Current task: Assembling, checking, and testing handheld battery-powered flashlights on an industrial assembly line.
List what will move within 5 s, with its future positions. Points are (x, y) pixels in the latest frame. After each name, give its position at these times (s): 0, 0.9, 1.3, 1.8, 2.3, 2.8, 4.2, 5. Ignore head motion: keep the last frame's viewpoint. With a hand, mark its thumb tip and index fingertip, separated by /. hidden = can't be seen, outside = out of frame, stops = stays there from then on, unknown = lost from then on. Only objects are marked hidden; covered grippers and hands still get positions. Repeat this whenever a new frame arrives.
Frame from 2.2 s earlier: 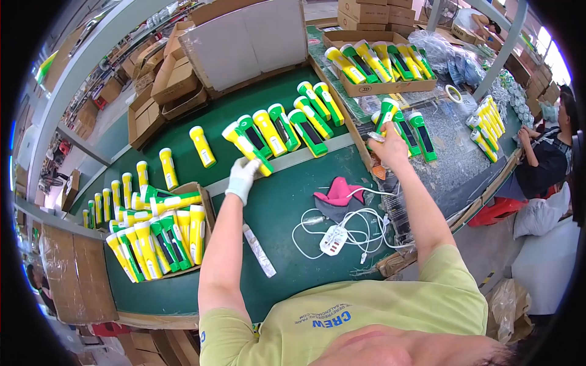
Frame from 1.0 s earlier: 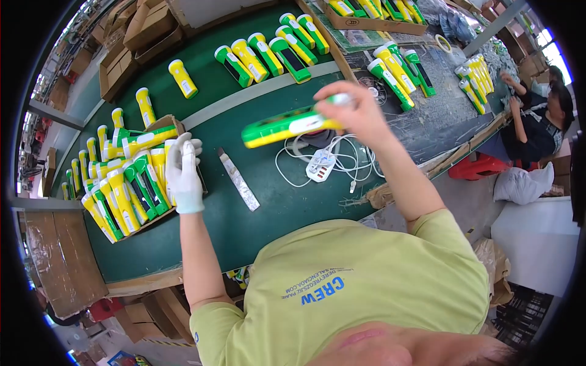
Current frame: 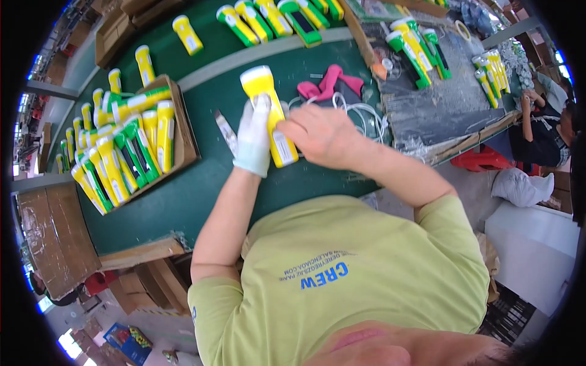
green and yellow flashlight: (269, 115) (283, 111) (280, 120) (281, 128) (254, 122) (268, 122) (206, 129) (205, 124)
white cable with taped USB plug: hidden (304, 136) (305, 97) (296, 116) (341, 143) hidden hidden hidden
pink and grey cloth: (330, 87) (330, 87) (330, 87) (330, 87) (330, 87) (330, 87) (315, 93) (309, 78)
left hand: (262, 94)/(272, 96) (252, 98)/(289, 91) (253, 82)/(294, 89) (281, 109)/(285, 102) (225, 91)/(265, 87) (243, 96)/(278, 85) (176, 118)/(212, 95) (177, 112)/(203, 93)
right hand: (295, 133)/(288, 129) (309, 128)/(301, 127) (304, 97)/(299, 92) (306, 126)/(303, 120) (324, 136)/(346, 138) (291, 133)/(285, 149) (329, 84)/(329, 80) (294, 221)/(284, 222)

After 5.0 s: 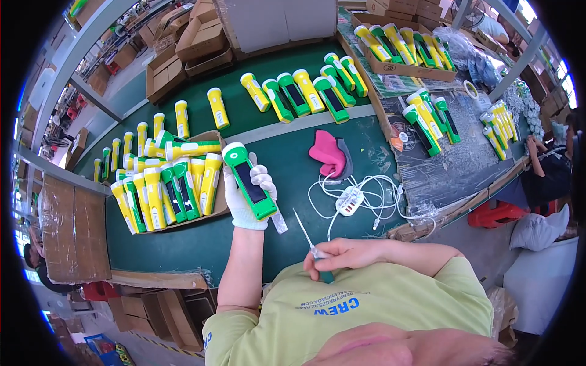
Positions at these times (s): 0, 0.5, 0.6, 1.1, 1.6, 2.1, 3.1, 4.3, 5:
green and yellow flashlight: (249, 181) (243, 184) (244, 186) (250, 185) (268, 190) (254, 184) (422, 123) (412, 123) (412, 123)
green and yellow flashlight: (218, 108) (218, 108) (218, 108) (218, 108) (218, 108) (218, 108) (218, 108) (296, 117) (311, 150)
green-handled screwdriver: (314, 250) (325, 218) (322, 220) (318, 215) (322, 218) (300, 167) (269, 172) stops
white cable with taped USB plug: hidden (357, 227) (353, 230) (351, 241) (345, 199) (316, 195) (428, 128) (437, 157) (358, 133)
left hand: (226, 166)/(251, 154) (216, 167)/(248, 151) (217, 168)/(252, 152) (222, 168)/(258, 154) (256, 169)/(277, 164) (225, 168)/(256, 161) (273, 171)/(266, 164) (278, 136)/(280, 108) (247, 153)/(241, 140)
right hand: (319, 269)/(309, 270) (346, 225)/(331, 215) (345, 225)/(329, 215) (348, 220)/(331, 212) (330, 215)/(321, 210) (311, 183)/(310, 161) (426, 129)/(433, 123) (434, 160)/(437, 169) (344, 141)/(342, 135)

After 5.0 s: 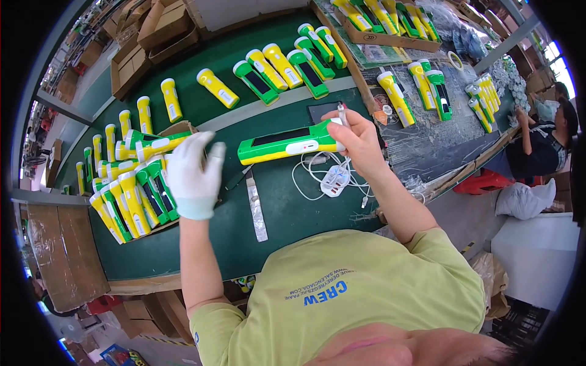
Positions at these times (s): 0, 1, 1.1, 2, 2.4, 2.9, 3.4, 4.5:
green and yellow flashlight: (293, 143) (284, 135) (289, 139) (294, 166) (264, 157) (281, 145) (344, 95) (413, 84)
green and yellow flashlight: (218, 88) (218, 88) (218, 88) (218, 88) (218, 88) (218, 88) (218, 88) (298, 138)
white cable with taped USB plug: (342, 115) hidden hidden (315, 149) (315, 159) (315, 169) (379, 134) (360, 115)
left hand: (222, 149)/(213, 136) (292, 130)/(286, 124) (296, 140)/(290, 126) (273, 139)/(304, 139) (241, 133)/(267, 132) (278, 127)/(283, 123) (309, 143)/(305, 121) (260, 145)/(262, 124)
right hand: (328, 126)/(325, 118) (303, 165)/(300, 160) (305, 184)/(300, 182) (316, 151)/(310, 147) (344, 142)/(342, 136) (300, 175)/(304, 172) (353, 138)/(359, 121) (355, 120)/(337, 99)

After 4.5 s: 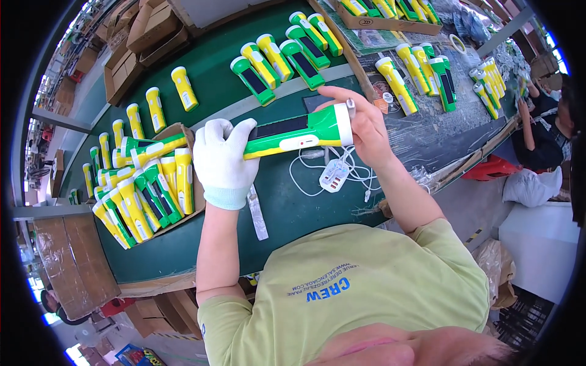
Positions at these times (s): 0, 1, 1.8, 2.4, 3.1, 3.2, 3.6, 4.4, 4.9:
green and yellow flashlight: (293, 133) (263, 154) (268, 133) (286, 163) (270, 158) (271, 157) (287, 138) (395, 70) (404, 76)
green and yellow flashlight: (253, 81) (253, 81) (253, 81) (253, 81) (253, 81) (253, 81) (253, 81) (252, 83) (292, 161)
white cable with taped USB plug: (351, 108) (339, 147) (320, 146) (306, 146) (320, 157) (316, 172) (313, 179) (398, 89) (374, 111)
left hand: (251, 145)/(250, 123) (250, 137)/(270, 143) (254, 119)/(271, 113) (259, 135)/(296, 138) (220, 138)/(267, 126) (224, 136)/(271, 124) (270, 143)/(290, 123) (263, 77)/(239, 74) (271, 142)/(312, 143)
right hand: (345, 113)/(326, 91) (336, 154)/(328, 146) (305, 212)/(293, 214) (303, 147)/(298, 143) (321, 159)/(325, 151) (313, 177)/(319, 168) (305, 191)/(311, 166) (404, 92)/(408, 84) (361, 110)/(365, 104)

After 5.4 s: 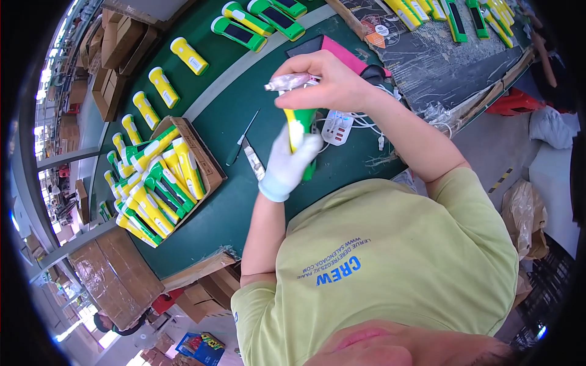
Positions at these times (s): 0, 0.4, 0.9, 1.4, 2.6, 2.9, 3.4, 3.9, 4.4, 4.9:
green and yellow flashlight: (299, 126) (237, 116) (259, 112) (240, 107) (297, 166) (285, 146) (269, 121) outside outside outside
green and yellow flashlight: (164, 88) (164, 88) (164, 88) (164, 88) (164, 88) (164, 88) (164, 88) (164, 88) (173, 69) (274, 111)
white cable with taped USB plug: (288, 82) (312, 77) (274, 105) (297, 187) (341, 162) (283, 130) (341, 83) (408, 5) (407, 58) (320, 54)
left hand: (306, 131)/(315, 118) (218, 104)/(242, 99) (249, 96)/(260, 93) (227, 92)/(249, 79) (323, 183)/(318, 152) (324, 140)/(313, 111) (233, 108)/(267, 96) (231, 85)/(238, 78) (183, 72)/(178, 74) (237, 116)/(262, 108)
right hand: (283, 107)/(278, 90) (317, 71)/(308, 73) (290, 125)/(280, 122) (305, 180)/(295, 178) (318, 168)/(331, 135) (287, 138)/(294, 113) (310, 98)/(308, 94) (397, 7)/outside (385, 60)/(388, 42) (305, 73)/(294, 59)

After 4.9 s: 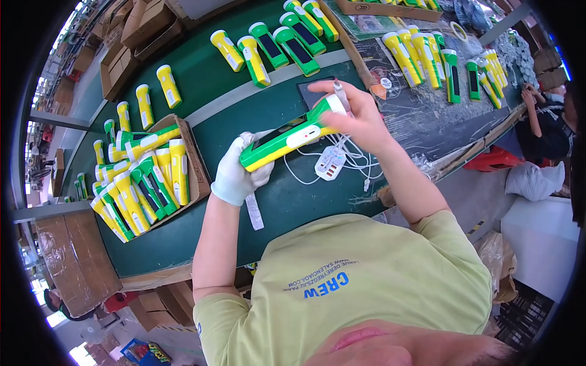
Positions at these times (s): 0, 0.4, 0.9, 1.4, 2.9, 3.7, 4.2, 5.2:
green and yellow flashlight: (293, 134) (258, 127) (277, 136) (261, 132) (280, 138) (421, 46) (397, 68) (397, 68)
green and yellow flashlight: (153, 141) (153, 141) (153, 141) (153, 141) (153, 141) (153, 141) (157, 126) (289, 138)
white cable with taped USB plug: (341, 95) (335, 105) (294, 129) (297, 211) (316, 175) (375, 115) (403, 85) hidden
left hand: (248, 131)/(272, 130) (263, 106)/(276, 107) (277, 118)/(281, 116) (259, 105)/(279, 102) (262, 116)/(280, 113) (185, 136)/(161, 127) (161, 127)/(141, 119) (320, 152)/(290, 106)
right hand: (325, 108)/(317, 93) (345, 99)/(331, 93) (304, 151)/(296, 148) (306, 206)/(299, 202) (301, 177)/(313, 161) (418, 66)/(430, 65) (391, 83)/(397, 74) (306, 150)/(302, 124)

